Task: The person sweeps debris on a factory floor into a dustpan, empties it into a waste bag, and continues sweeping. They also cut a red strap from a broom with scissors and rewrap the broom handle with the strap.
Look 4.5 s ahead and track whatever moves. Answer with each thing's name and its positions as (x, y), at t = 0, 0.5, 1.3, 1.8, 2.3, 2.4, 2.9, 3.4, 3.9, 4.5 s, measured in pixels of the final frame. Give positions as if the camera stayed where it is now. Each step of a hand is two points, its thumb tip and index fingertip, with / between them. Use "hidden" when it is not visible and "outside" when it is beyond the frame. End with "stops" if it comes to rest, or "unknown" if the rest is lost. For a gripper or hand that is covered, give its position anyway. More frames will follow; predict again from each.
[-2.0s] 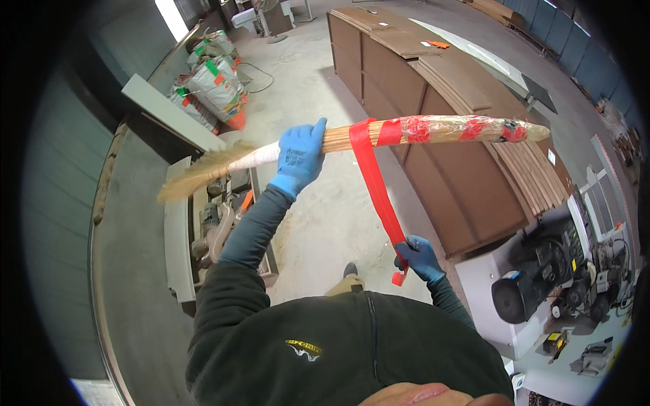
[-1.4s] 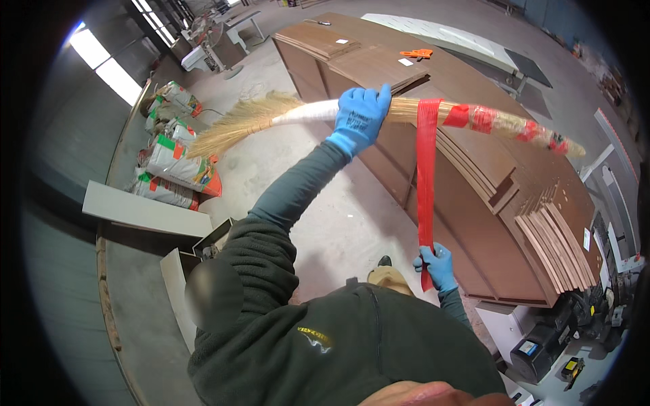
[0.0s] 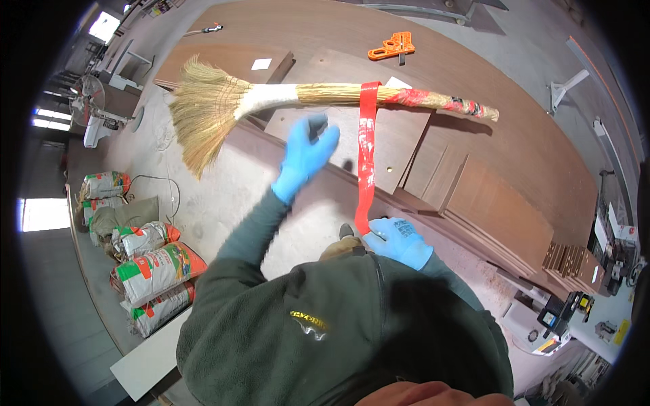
straw broom with taped handle: (320, 94) (320, 94) (320, 94) (320, 94) (320, 94) (320, 94) (298, 86) (309, 86) (296, 96) (310, 92)
red plastic strap: (367, 157) (381, 137) (382, 149) (376, 160) (371, 172) (373, 171) (359, 139) (334, 184) (337, 138) (334, 113)
orange scissors: (394, 47) (394, 47) (388, 37) (479, 90) (404, 249) (401, 239) (376, 76) (367, 68) (366, 78) (336, 156)
left hand: (335, 132)/(320, 117) (369, 194)/(371, 186) (403, 219)/(401, 208) (390, 231)/(391, 233) (370, 248)/(371, 243) (372, 251)/(374, 244) (361, 216)/(364, 207) (335, 253)/(348, 238) (339, 97)/(328, 85) (339, 76)/(334, 66)
right hand: (367, 239)/(370, 232) (402, 58)/(396, 44) (403, 40)/(405, 36) (481, 62)/(477, 64) (397, 226)/(403, 227) (397, 215)/(403, 219) (368, 53)/(363, 54) (375, 50)/(374, 60) (378, 61)/(367, 70) (348, 131)/(357, 121)

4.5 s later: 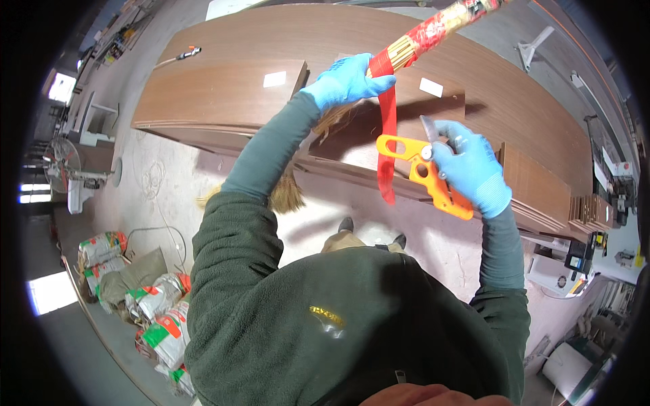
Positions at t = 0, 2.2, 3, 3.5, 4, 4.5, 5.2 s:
straw broom with taped handle: (340, 104) (398, 318) (392, 335) (402, 324) (396, 300) (396, 273) (341, 224)
red plastic strap: (388, 124) (520, 358) (524, 365) (538, 353) (537, 329) (523, 321) (480, 260)
orange scissors: (427, 171) (452, 258) (484, 296) (488, 251) (475, 241) (451, 291) (483, 111)
left hand: (393, 84)/(374, 74) (540, 375)/(534, 329) (560, 382)/(543, 338) (561, 373)/(544, 325) (565, 352)/(546, 291) (578, 324)/(550, 281) (522, 251)/(451, 221)
right hand: (434, 144)/(430, 131) (466, 296)/(480, 276) (497, 337)/(519, 326) (501, 295)/(519, 280) (491, 285)/(505, 271) (471, 292)/(468, 281) (506, 115)/(501, 114)

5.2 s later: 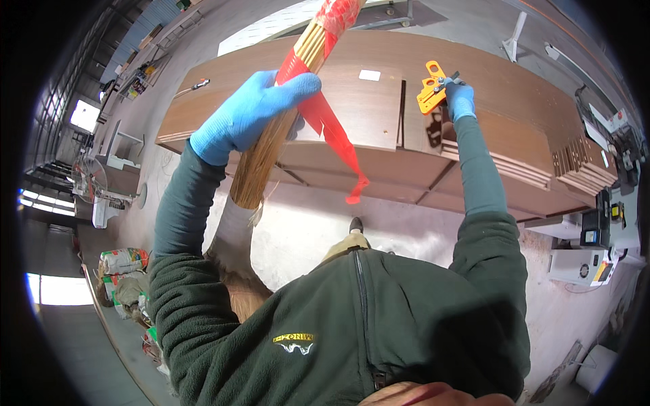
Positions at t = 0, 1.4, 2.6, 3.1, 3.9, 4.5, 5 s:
straw broom with taped handle: (264, 150) (244, 215) (206, 192) (217, 232) (257, 200) (246, 202) (232, 211)
red plastic strap: (330, 127) (357, 118) (277, 155) (316, 165) (300, 181) (305, 145) (297, 157)
orange scissors: (435, 88) (415, 87) stops
left hand: (320, 84)/(303, 108) (285, 202)/(315, 191) (221, 153)/(246, 164) (246, 235)/(262, 252) (298, 189)/(289, 190) (298, 166)/(295, 157) (262, 181)/(287, 180)
right hand: (448, 79)/(446, 82) (383, 120)/(363, 106) (367, 229)/(361, 207) (381, 76)/(362, 56) (317, 291)/(297, 281) (324, 163)/(347, 109) (334, 191)/(331, 184)

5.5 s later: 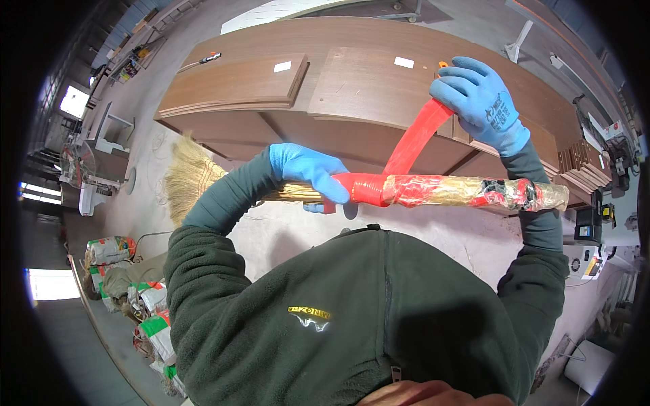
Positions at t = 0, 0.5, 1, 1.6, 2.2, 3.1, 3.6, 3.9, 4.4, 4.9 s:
straw broom with taped handle: (295, 192) (308, 187) (342, 120) (324, 85) (335, 77) (330, 73) (329, 80) (334, 79) (335, 79) (339, 74)
red plastic strap: (401, 160) (422, 164) (414, 102) (368, 79) (377, 68) (364, 57) (357, 75) (360, 78) (359, 70) (341, 52)
left hand: (350, 205)/(351, 214) (359, 207)/(352, 209) (405, 118)/(379, 121) (360, 91)/(353, 96) (364, 82)/(364, 61) (363, 71)/(366, 44) (362, 74)/(372, 60) (365, 63)/(369, 58) (361, 57)/(364, 55) (345, 43)/(357, 45)
right hand: (454, 99)/(441, 89) (481, 96)/(466, 79) (424, 148)/(410, 133) (379, 74)/(371, 74) (393, 68)/(385, 68) (368, 55)/(365, 57) (362, 68)/(357, 48) (370, 85)/(382, 81) (371, 63)/(371, 61) (350, 50)/(346, 45)

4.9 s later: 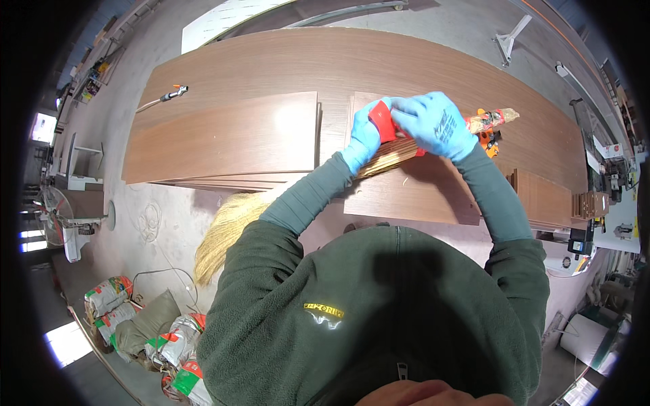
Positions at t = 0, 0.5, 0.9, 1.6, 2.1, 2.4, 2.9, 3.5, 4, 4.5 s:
straw broom with taped handle: (384, 159) (383, 157) (388, 153) (390, 155) (387, 154) (387, 155) (388, 149) (391, 143) (390, 143) (391, 135)
red plastic strap: (384, 122) (394, 113) (407, 116) (432, 127) (423, 130) (422, 123) (419, 117) (416, 108) (416, 111) (417, 103)
left hand: (388, 105)/(401, 105) (382, 94)/(406, 98) (393, 100)/(413, 102) (424, 126)/(420, 105) (383, 85)/(410, 94) (396, 90)/(415, 94) (406, 90)/(406, 93) (403, 89)/(405, 97) (401, 85)/(397, 100) (396, 83)/(403, 101)
right hand: (403, 126)/(397, 119) (401, 165)/(396, 155) (421, 93)/(413, 80) (465, 99)/(456, 93) (433, 134)/(427, 135) (411, 73)/(392, 70) (397, 79)/(378, 77) (442, 112)/(444, 104) (418, 85)/(423, 74) (423, 71)/(425, 66)

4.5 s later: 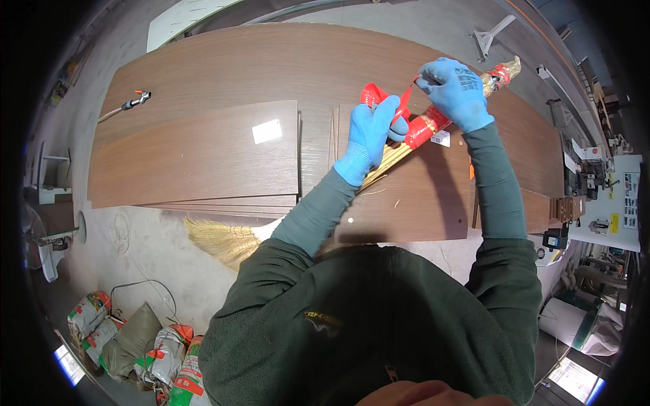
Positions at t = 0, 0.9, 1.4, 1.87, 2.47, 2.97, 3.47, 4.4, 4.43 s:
straw broom with taped handle: (387, 160) (384, 162) (384, 161) (382, 162) (387, 159) (375, 152) (375, 152) (380, 144) (379, 144)
red plastic strap: (414, 124) (412, 132) (411, 131) (398, 108) (415, 123) (405, 119) (403, 118) (395, 105) (392, 104)
left hand: (395, 102)/(401, 122) (394, 98)/(398, 119) (395, 100)/(401, 118) (391, 98)/(397, 116) (396, 108)/(387, 113) (369, 100)/(364, 112) (374, 99)/(364, 114) (402, 104)/(399, 104) (401, 103)/(397, 102)
right hand: (423, 86)/(424, 80) (399, 123)/(410, 118) (399, 124)/(405, 121) (405, 118)/(407, 104) (443, 124)/(437, 112) (477, 137)/(478, 138) (440, 92)/(441, 104) (393, 116)/(391, 104) (392, 114)/(391, 102)

